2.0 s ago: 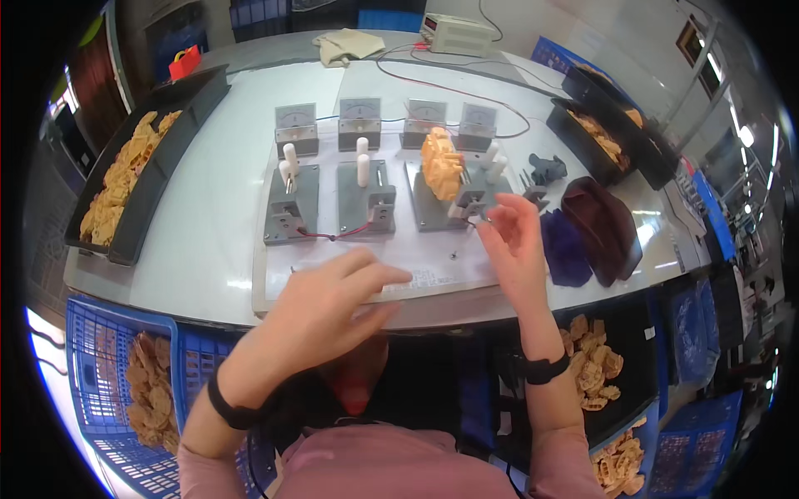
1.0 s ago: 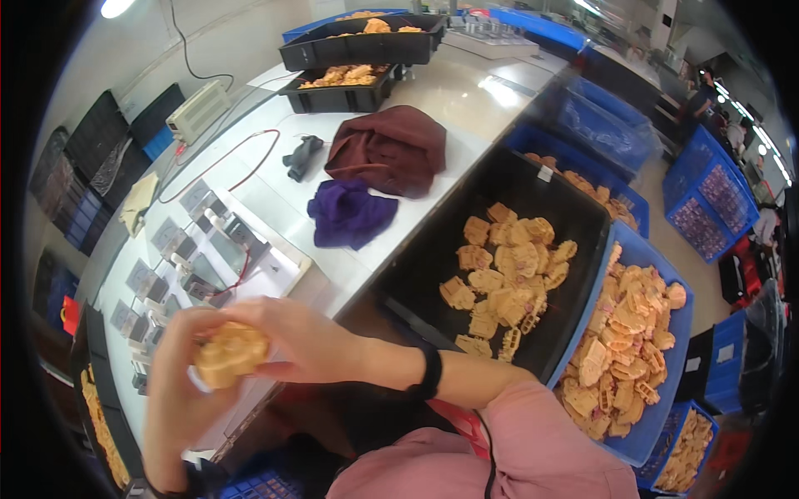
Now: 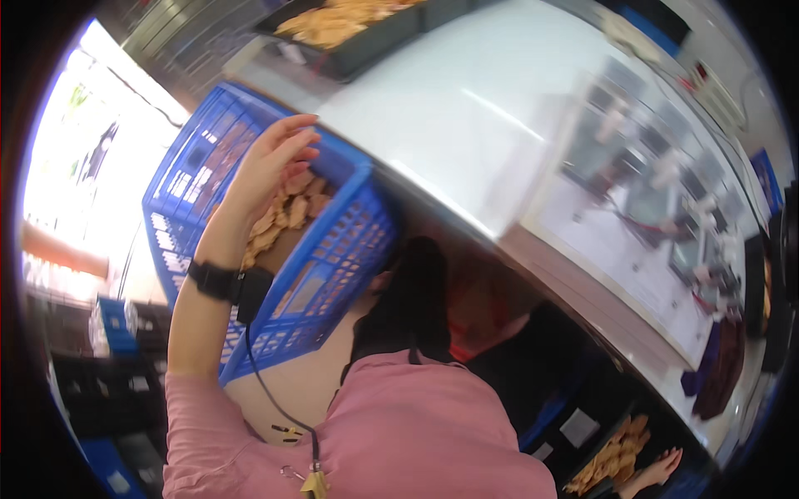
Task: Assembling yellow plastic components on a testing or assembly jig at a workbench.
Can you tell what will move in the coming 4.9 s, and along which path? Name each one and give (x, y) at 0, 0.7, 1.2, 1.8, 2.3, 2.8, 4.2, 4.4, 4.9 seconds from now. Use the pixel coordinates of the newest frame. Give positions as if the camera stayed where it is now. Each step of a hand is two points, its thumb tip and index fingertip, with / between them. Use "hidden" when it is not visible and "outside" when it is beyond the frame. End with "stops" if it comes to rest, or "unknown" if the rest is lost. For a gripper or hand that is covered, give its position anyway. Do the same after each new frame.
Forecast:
yellow plastic gearbox housing: hidden (378, 246) (372, 255) (263, 142) (420, 85) (481, 94) (604, 126) stops
yellow plastic gearbox housing: hidden (321, 260) (321, 260) (321, 260) (321, 260) (321, 260) (321, 260) (321, 260) (349, 278)
left hand: (307, 134)/(313, 122) (350, 249)/(345, 230) (366, 253)/(364, 245) (242, 152)/(258, 128) (408, 124)/(412, 67) (466, 117)/(468, 79) (261, 163)/(266, 141) (277, 242)/(277, 230) (355, 275)/(352, 264)
right hand: (678, 451)/(682, 448) (664, 407)/(660, 408) (662, 373)/(656, 373) (658, 260)/(671, 232) (578, 217)/(603, 180) (585, 213)/(597, 179) (620, 221)/(619, 213) (630, 231)/(625, 229) (651, 239)/(644, 250)

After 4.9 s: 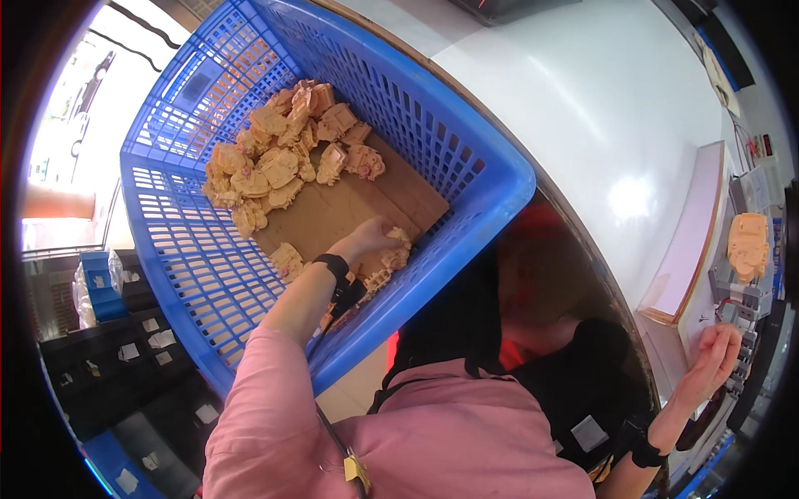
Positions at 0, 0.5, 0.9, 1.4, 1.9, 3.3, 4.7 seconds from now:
yellow plastic gearbox housing: (395, 249) (276, 134) (745, 254) (752, 292) (779, 253) (758, 302) (758, 302)
yellow plastic gearbox housing: (286, 261) (286, 261) hidden hidden hidden hidden (546, 141)
left hand: (401, 246)/(393, 227) (258, 111)/(286, 91) (673, 68)/(672, 104) (751, 202)/(734, 180) unknown
right hand: (724, 332)/(716, 337) (721, 326)/(714, 324) (722, 362)/(726, 356) (724, 341)/(738, 324) (718, 349)/(728, 335) (732, 351)/(738, 340) (724, 355)/(734, 343)

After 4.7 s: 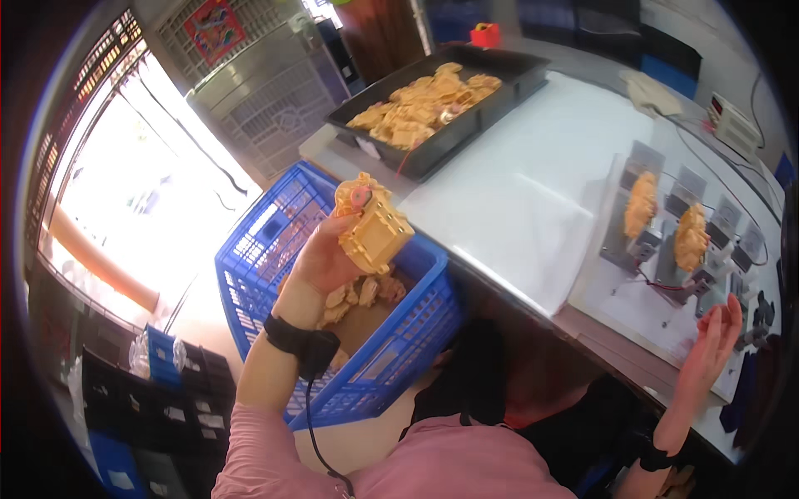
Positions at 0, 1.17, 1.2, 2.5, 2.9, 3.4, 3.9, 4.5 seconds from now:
yellow plastic gearbox housing: (372, 225) (692, 161) (698, 165) (729, 223) (724, 261) stops
left hand: (349, 220)/(373, 182) (690, 143)/(677, 130) (699, 148)/(684, 129) (710, 271)/(725, 250) (703, 284)/(735, 240) (495, 226)/(501, 219) (520, 227)/(527, 210) (524, 228)/(530, 214)
right hand: (719, 313)/(728, 295) (712, 317)/(720, 310) (713, 316)/(719, 310) (721, 317)/(726, 312) (722, 322)/(736, 315) (710, 322)/(703, 333) (712, 307)/(708, 319) (712, 307)/(710, 316)

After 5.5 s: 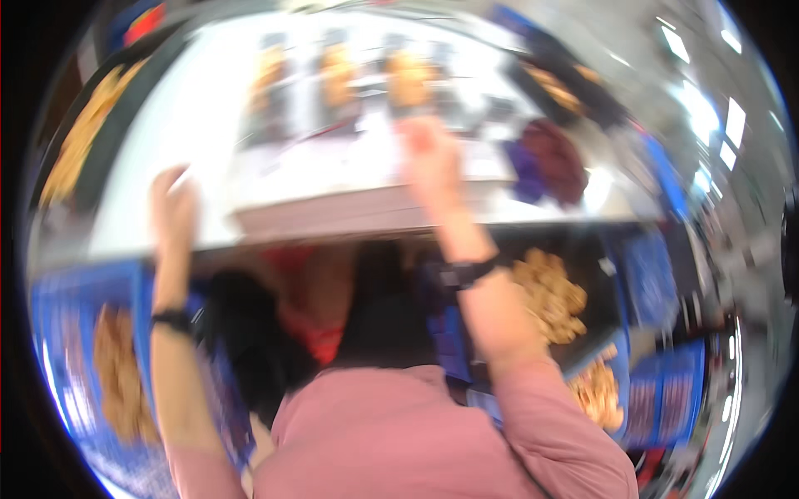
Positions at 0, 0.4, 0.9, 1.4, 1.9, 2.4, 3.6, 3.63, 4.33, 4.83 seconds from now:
left hand: (185, 182)/(183, 167) (179, 176)/(177, 164) (172, 180)/(173, 165) (171, 180)/(172, 162) (174, 180)/(175, 161) (188, 183)/(188, 166) (179, 189)/(181, 172) (187, 185)/(189, 168) (193, 202)/(198, 185) (186, 206)/(188, 186)
right hand: (409, 129)/(408, 131) (399, 124)/(407, 138) (392, 125)/(401, 142) (392, 125)/(400, 140) (395, 123)/(402, 138) (407, 126)/(414, 136) (394, 131)/(397, 134) (403, 131)/(405, 133) (415, 145)/(424, 156) (442, 152)/(443, 153)

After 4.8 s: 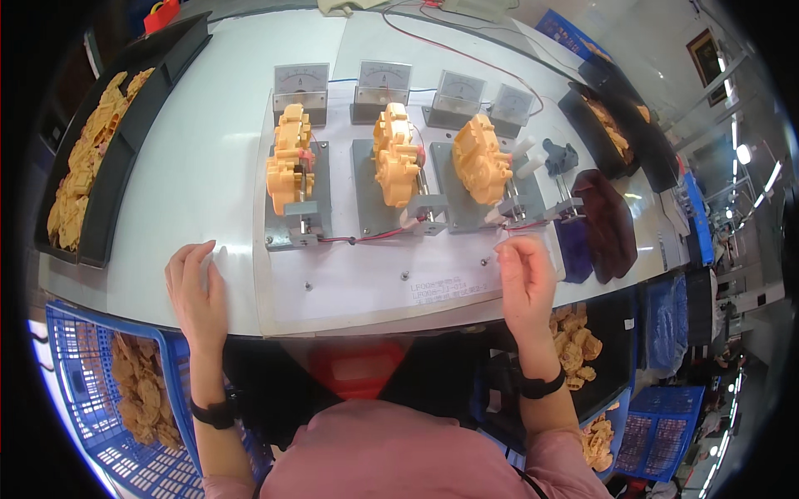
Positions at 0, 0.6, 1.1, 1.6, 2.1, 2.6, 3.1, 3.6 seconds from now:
right hand: (499, 251)/(500, 250) (501, 247)/(504, 243) (489, 255)/(492, 249) (489, 255)/(492, 250) (489, 256)/(493, 253) (493, 259)/(499, 250) (418, 276)/(420, 264) (413, 274)/(417, 269)

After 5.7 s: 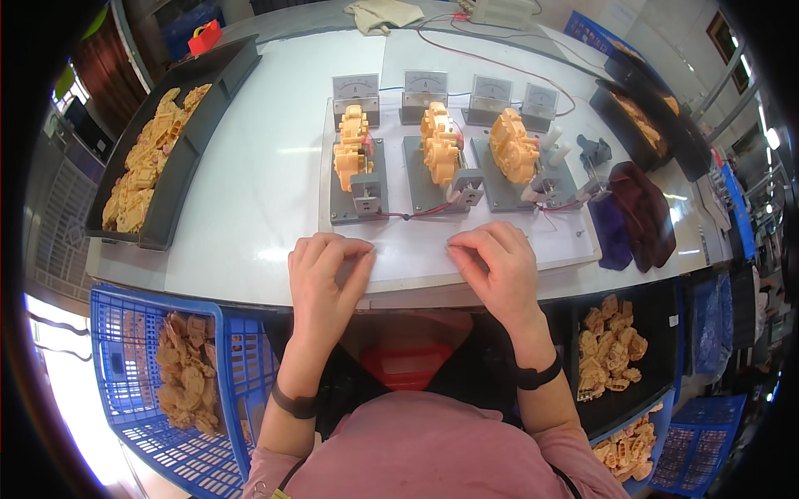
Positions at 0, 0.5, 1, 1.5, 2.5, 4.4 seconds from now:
left hand: (366, 259)/(362, 253) (364, 260)/(360, 253) (363, 259)/(361, 254) (366, 254)/(364, 249) (365, 256)/(362, 251) (344, 265)/(341, 257)
right hand: (454, 251)/(461, 245) (457, 250)/(460, 244) (455, 250)/(462, 244) (459, 247)/(463, 243) (528, 237)/(528, 231) (409, 243)/(414, 232)

